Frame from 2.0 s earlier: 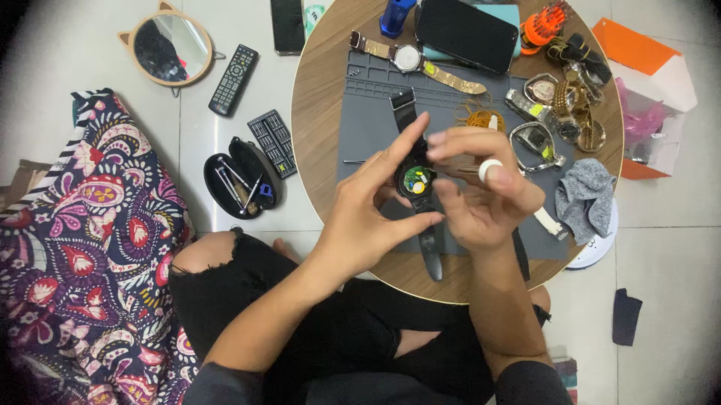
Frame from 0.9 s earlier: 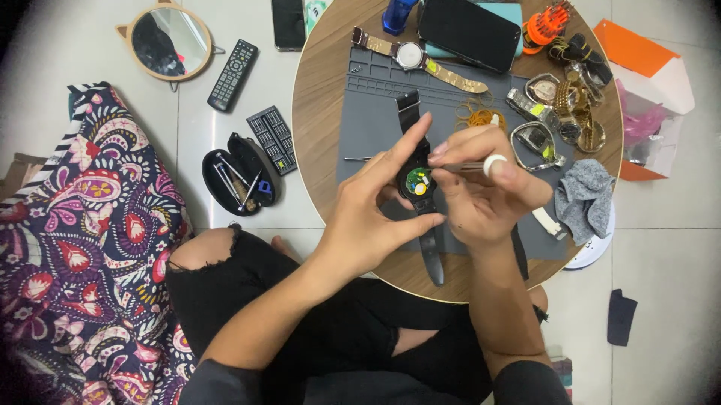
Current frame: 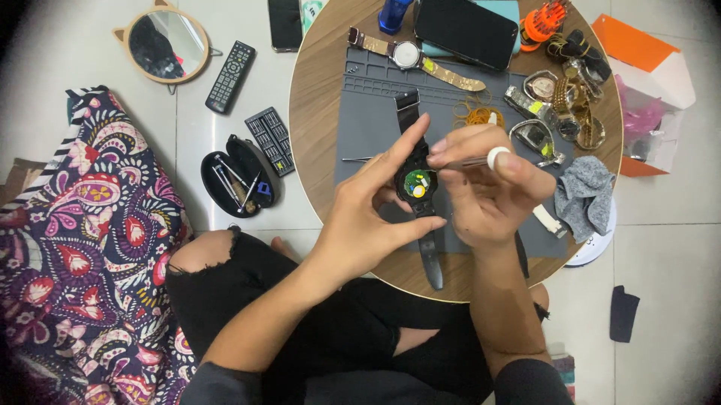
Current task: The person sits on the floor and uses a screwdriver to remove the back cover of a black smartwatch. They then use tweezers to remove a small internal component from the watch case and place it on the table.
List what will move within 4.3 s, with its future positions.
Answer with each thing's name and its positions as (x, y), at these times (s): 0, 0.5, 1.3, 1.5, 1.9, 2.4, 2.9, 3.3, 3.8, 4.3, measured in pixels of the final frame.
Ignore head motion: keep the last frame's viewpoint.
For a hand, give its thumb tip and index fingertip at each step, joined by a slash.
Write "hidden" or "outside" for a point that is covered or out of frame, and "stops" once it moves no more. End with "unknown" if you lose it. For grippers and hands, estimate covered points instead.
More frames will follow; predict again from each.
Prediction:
black smartwatch: (417, 183) (418, 187) (413, 180) (413, 180) (414, 178) (413, 181) (416, 181) (323, 114) (395, 154) (399, 152)
silver precision screwdriver with white cap: (469, 163) (467, 166) (469, 170) (468, 170) (473, 164) (461, 170) (466, 169) (473, 138) hidden hidden
left hand: (442, 225)/(421, 121) (442, 227)/(425, 125) (439, 221)/(422, 119) (438, 221)/(422, 118) (441, 220)/(424, 118) (439, 225)/(425, 121) (441, 223)/(427, 119) (366, 145)/(296, 38) (417, 200)/(393, 85) (425, 193)/(401, 91)
right hand: (451, 173)/(502, 165) (439, 171)/(499, 166) (450, 174)/(505, 179) (445, 173)/(501, 178) (448, 172)/(514, 170) (436, 171)/(495, 179) (436, 166)/(498, 175) (472, 134)/(476, 98) (409, 149)/(424, 125) (417, 136)/(423, 113)

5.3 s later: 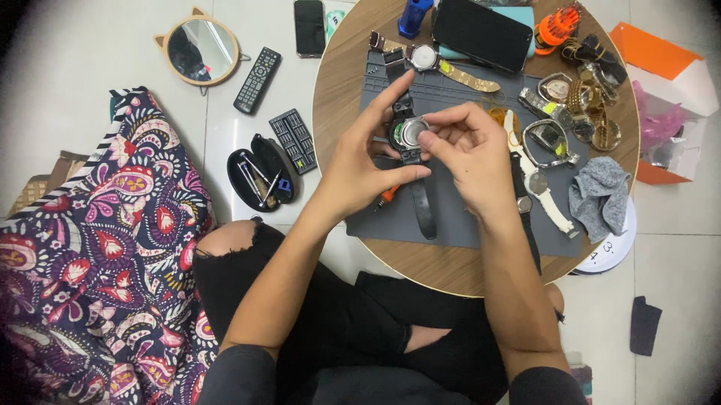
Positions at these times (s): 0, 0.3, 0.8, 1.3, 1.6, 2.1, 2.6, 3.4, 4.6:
black smartwatch: (407, 134) (406, 135) (406, 138) (410, 139) (416, 143) (420, 146) (411, 146) (410, 144) (369, 115)
silver precision screwdriver with white cap: hidden hidden hidden hidden hidden hidden hidden (475, 157) (437, 65)
round metal watch back cover: (413, 133) (411, 135) (406, 138) (410, 139) (417, 142) (422, 143) (413, 142) (412, 145) (370, 114)
left hand: (430, 171)/(407, 79) (430, 172)/(409, 81) (430, 177)/(415, 83) (405, 135)/(414, 82) (410, 140)/(418, 90) (421, 147)/(424, 90) (411, 146)/(409, 77) (413, 143)/(416, 88) (370, 115)/(375, 66)
right hand: (420, 137)/(429, 121) (424, 137)/(430, 123) (415, 139)/(427, 113) (419, 141)/(426, 116) (424, 147)/(430, 124) (426, 148)/(435, 127) (448, 138)/(430, 125) (464, 181)/(475, 169) (424, 80)/(437, 70)

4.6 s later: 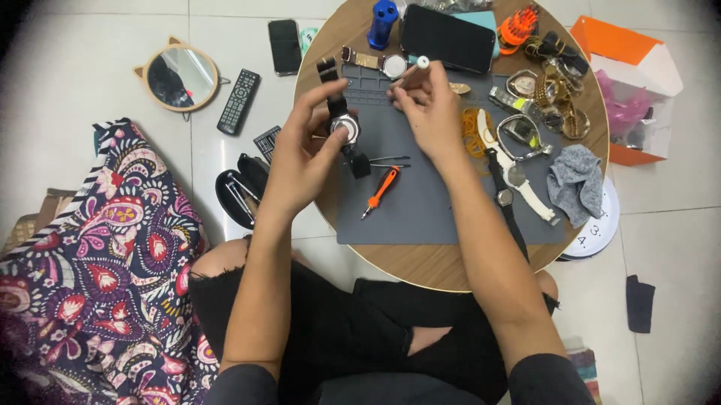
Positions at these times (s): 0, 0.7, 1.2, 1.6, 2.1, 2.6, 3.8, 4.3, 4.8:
black smartwatch: (345, 129) (362, 137) (373, 136) (384, 149) (377, 153) stops
silver precision screwdriver with white cap: (407, 75) (414, 75) (449, 76) (447, 104) (438, 112) (442, 113) (450, 122) (452, 123) (455, 117)
round metal watch back cover: (345, 129) (362, 139) (373, 143) (382, 147) hidden hidden hidden hidden hidden
left hand: (346, 129)/(345, 84) (358, 136)/(375, 128) (375, 135)/(384, 124) (408, 151)/(402, 128) (404, 150)/(397, 128) (402, 149)/(396, 137) stops
right hand: (396, 91)/(408, 80) (402, 88)/(411, 79) (437, 82)/(459, 57) (443, 109)/(476, 63) (434, 122)/(470, 76) (434, 122)/(481, 79) (433, 134)/(498, 97) (433, 133)/(500, 100) (436, 123)/(500, 85)

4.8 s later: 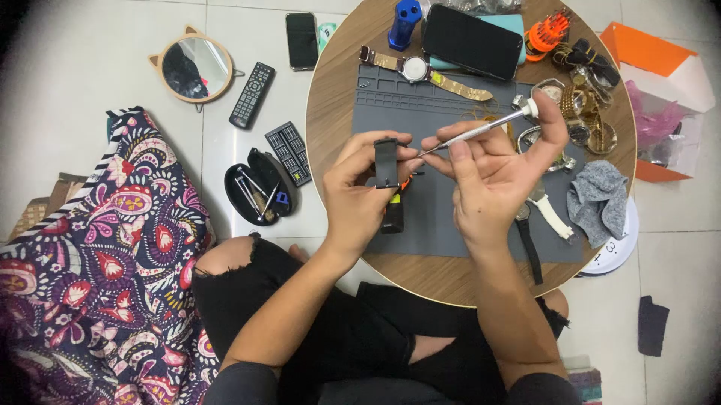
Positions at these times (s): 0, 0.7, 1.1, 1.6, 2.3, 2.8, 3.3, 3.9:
black smartwatch: (388, 170) (386, 171) (400, 166) (395, 165) (395, 145) (393, 138) (310, 110) (386, 140)
silver precision screwdriver with white cap: (478, 132) (478, 133) (483, 130) (497, 125) (506, 105) (509, 96) (479, 109) (427, 162)
left hand: (418, 163)/(412, 151) (418, 163)/(413, 150) (416, 162)/(425, 142) (414, 167)/(419, 143) (401, 146)/(402, 142) (399, 143)/(407, 128) (321, 127)/(315, 112) (394, 166)/(387, 115)
right hand: (456, 137)/(530, 101) (453, 140)/(528, 106) (463, 135)/(542, 99) (475, 130)/(557, 94) (485, 109)/(562, 78) (497, 101)/(546, 69) (476, 128)/(473, 86) (399, 184)/(409, 145)

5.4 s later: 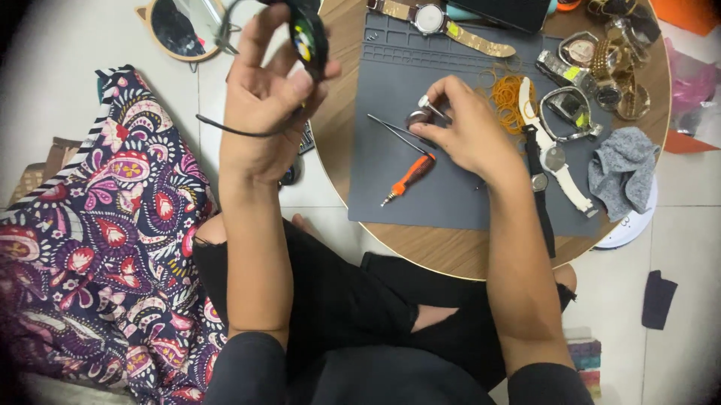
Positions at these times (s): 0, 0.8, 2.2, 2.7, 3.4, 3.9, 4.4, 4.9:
black smartwatch: (306, 43) (324, 60) (361, 140) (288, 132) (199, 121) (190, 84) (360, 138) (432, 216)
silver precision screwdriver with white cap: (436, 110) (491, 79) (472, 315) (383, 233) hidden hidden (467, 265) (492, 107)
round metal watch back cover: (418, 119) (457, 95) (435, 128) stops
orange-handled screwdriver: (409, 179) (409, 179) (409, 179) (409, 179) (409, 179) (281, 184) (469, 270) (474, 112)
left hand: (312, 80)/(284, 15) (324, 83)/(315, 31) (382, 125)/(344, 96) unknown
right hand: (414, 127)/(428, 108) (468, 89)/(480, 82) (459, 313)/(447, 319) (377, 228)/(385, 228) (333, 133)/(339, 115) (298, 218)/(312, 185) (449, 268)/(444, 253) (477, 109)/(480, 95)

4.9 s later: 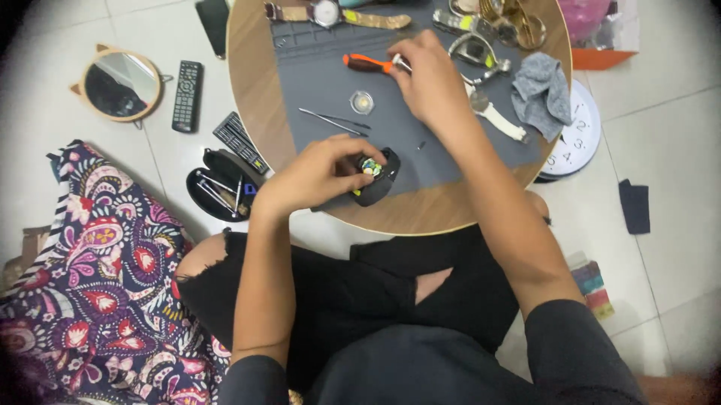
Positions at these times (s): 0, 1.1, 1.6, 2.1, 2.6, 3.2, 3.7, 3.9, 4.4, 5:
black smartwatch: (374, 171) (336, 88) (342, 88) (336, 90) (336, 94) (340, 96) (346, 99) (346, 100) (348, 102) (354, 101)
silver precision screwdriver with white cap: (402, 64) (391, 68) (441, 47) (431, 66) (429, 83) (413, 103) stops
round metal watch back cover: (362, 102) (370, 78) (433, 58) (427, 80) (380, 106) (368, 109) (362, 111) stops
orange-handled screwdriver: (372, 64) (346, 40) stops
left hand: (372, 178)/(382, 165) (363, 130)/(344, 71) (371, 123)/(350, 63) (371, 122)/(340, 54) (372, 124)/(341, 52) (374, 128)/(348, 53) (376, 131)/(352, 59) (376, 131)/(352, 59) (374, 129)/(353, 60) (347, 102)/(358, 66)
right hand: (390, 70)/(388, 57) (380, 84)/(359, 55) (431, 63)/(410, 31) (418, 86)/(406, 47) (385, 117)/(373, 80) (370, 105)/(362, 85) (364, 99)/(357, 86) (362, 99)/(355, 84) (358, 104)/(369, 68) (360, 105)/(371, 62)

